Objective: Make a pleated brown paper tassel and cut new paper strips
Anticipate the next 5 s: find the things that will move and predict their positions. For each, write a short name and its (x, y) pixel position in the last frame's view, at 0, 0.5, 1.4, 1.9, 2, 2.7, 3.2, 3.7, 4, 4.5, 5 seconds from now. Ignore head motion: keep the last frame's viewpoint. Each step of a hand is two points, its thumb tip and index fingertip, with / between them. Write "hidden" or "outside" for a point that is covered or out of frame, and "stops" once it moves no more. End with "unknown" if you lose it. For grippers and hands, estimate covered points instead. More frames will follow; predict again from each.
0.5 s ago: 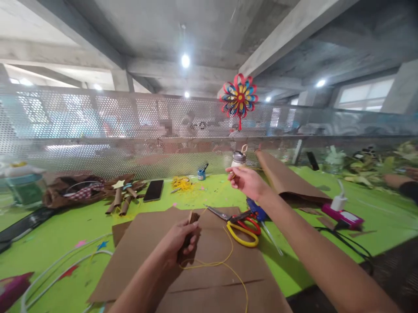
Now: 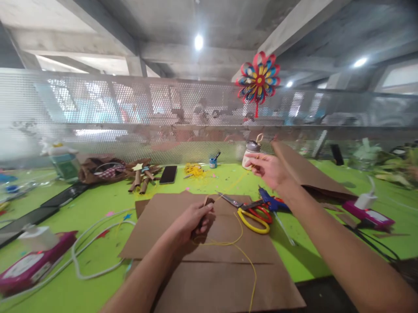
pleated brown paper bundle: (203, 216) (205, 217) (215, 222) (229, 218) (225, 218) (219, 210) (225, 204) (229, 202) (230, 205) (214, 192) (216, 193)
yellow string: (247, 257) (248, 262) (251, 267) (253, 268) (252, 268) (252, 268) (250, 265) (250, 259) (239, 271) (224, 269) (224, 267)
yellow string: (235, 184) (242, 204) (234, 207) (242, 192) (240, 189) (236, 188) (240, 199) (240, 197) (255, 188) (244, 176) (241, 191)
left hand: (214, 205)/(212, 212) (216, 206)/(214, 215) (227, 224)/(228, 222) (226, 214)/(223, 234) (224, 210)/(225, 230) (219, 207)/(225, 220) (221, 209)/(218, 219) (226, 208)/(218, 217) (228, 210)/(220, 221) (209, 198)/(208, 209) (210, 198)/(211, 208)
right hand: (248, 161)/(246, 158) (256, 175)/(266, 190) (234, 200)/(236, 205) (248, 181)/(251, 189) (248, 178)/(249, 187) (236, 162)/(241, 165) (235, 161)/(240, 163) (239, 159)/(245, 161) (256, 153)/(264, 156) (253, 156)/(256, 160) (242, 190)/(244, 196)

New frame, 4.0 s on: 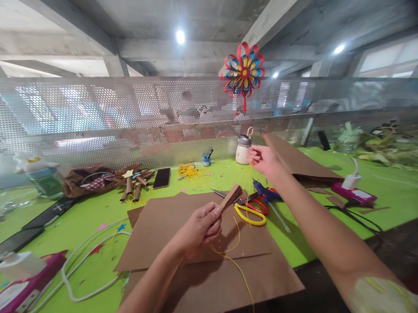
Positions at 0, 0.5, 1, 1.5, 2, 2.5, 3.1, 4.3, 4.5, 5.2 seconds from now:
pleated brown paper bundle: (225, 203) (208, 192) (210, 193) (220, 194) (221, 194) (221, 199) (204, 192) (190, 191) (191, 193) (183, 195)
yellow string: (239, 269) (224, 269) (224, 267) (226, 267) (229, 269) (231, 270) (229, 264) (214, 271) (212, 270) (195, 283)
yellow string: (249, 183) (238, 172) (235, 187) (241, 175) (242, 174) (247, 177) (228, 172) (209, 204) (208, 207) (203, 223)
left hand: (223, 208)/(217, 221) (204, 199)/(203, 210) (204, 198)/(206, 208) (214, 205)/(211, 214) (219, 202)/(214, 213) (220, 205)/(215, 217) (203, 194)/(205, 204) (192, 193)/(192, 196) (193, 194)/(192, 196) (187, 197)/(181, 197)
right hand: (247, 147)/(255, 150) (244, 151)/(248, 155) (236, 186)/(239, 192) (246, 155)/(252, 164) (245, 155)/(255, 161) (258, 153)/(269, 158) (254, 158)/(254, 161) (202, 232)/(214, 239) (201, 241)/(214, 249) unknown

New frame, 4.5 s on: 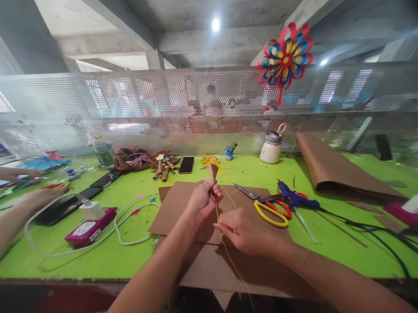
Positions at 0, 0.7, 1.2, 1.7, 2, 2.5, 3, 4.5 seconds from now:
pleated brown paper bundle: (214, 180) (206, 181) (208, 170) (186, 160) (178, 183) (191, 200) (210, 207) (208, 225)
yellow string: (227, 250) (210, 257) (219, 241) (202, 260) (177, 269) (178, 269) (183, 269) (190, 273)
yellow string: (229, 196) (221, 209) (224, 199) (238, 187) (241, 174) (251, 174) (230, 196) (247, 211)
left hand: (215, 181)/(214, 183) (209, 183)/(204, 182) (206, 174)/(209, 177) (178, 167)/(179, 170) (171, 189)/(172, 195) (188, 204)/(189, 213) (200, 210)/(201, 221) (197, 227)/(192, 242)

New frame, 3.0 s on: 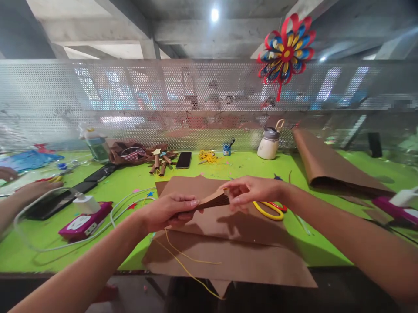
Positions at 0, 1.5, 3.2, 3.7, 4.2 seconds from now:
pleated brown paper bundle: (208, 201) (206, 218) (185, 179) (190, 173) (203, 213)
yellow string: (181, 261) (191, 261) (180, 256) (204, 256) (245, 250)
yellow string: (227, 190) (244, 204) (232, 153) (212, 172) (170, 213)
left hand: (197, 203)/(198, 214) (195, 220)/(189, 235) (184, 183)/(189, 190) (199, 184)/(202, 180) (189, 212)/(191, 203)
right hand: (236, 205)/(219, 196) (266, 178)/(272, 197) (260, 149)/(267, 159) (193, 198)/(188, 195) (223, 215)/(222, 222)

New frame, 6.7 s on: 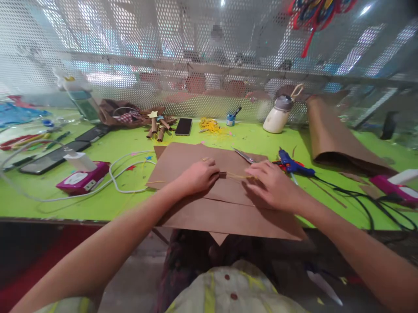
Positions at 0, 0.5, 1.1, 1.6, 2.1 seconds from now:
pleated brown paper bundle: (218, 175) (217, 172) (216, 164) stops
yellow string: (238, 177) (246, 178) (246, 178) hidden hidden
yellow string: (155, 183) (155, 183) (155, 183) (181, 184) (187, 188)
large brown paper sheet: (229, 217) (229, 217) (219, 200) (226, 187) (227, 184)
left hand: (220, 176)/(216, 178) (220, 174)/(215, 175) (220, 166)/(215, 168) (219, 167)/(220, 163) (222, 167)/(221, 165)
right hand: (249, 189)/(243, 177) (261, 228)/(247, 205) (260, 200)/(250, 184) (262, 172)/(258, 174) (259, 163)/(259, 166)

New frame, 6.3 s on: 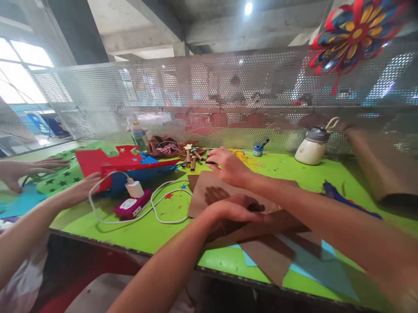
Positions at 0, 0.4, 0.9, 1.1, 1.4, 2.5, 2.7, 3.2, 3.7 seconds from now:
pleated brown paper bundle: (255, 208) (254, 206) (255, 207) (256, 205) (262, 210) (251, 199) (250, 200) (248, 195) (248, 196)
large brown paper sheet: (258, 226) (254, 249) (253, 242) (257, 232) (258, 227) (273, 211) (272, 211) (271, 209) (272, 207)
left hand: (269, 221)/(261, 215) (266, 223)/(256, 219) (267, 223)/(256, 219) (270, 218)/(254, 217) (280, 234)/(258, 220) (255, 214)/(249, 209) (255, 215)/(251, 211) (255, 210)/(248, 207) (254, 211)/(247, 209)
right hand: (208, 166)/(207, 166) (289, 246)/(279, 235) (302, 246)/(288, 244) (299, 228)/(298, 237) (292, 213)/(294, 222) (307, 255)/(289, 236) (318, 245)/(296, 234) (308, 227)/(297, 225) (306, 250)/(296, 232)

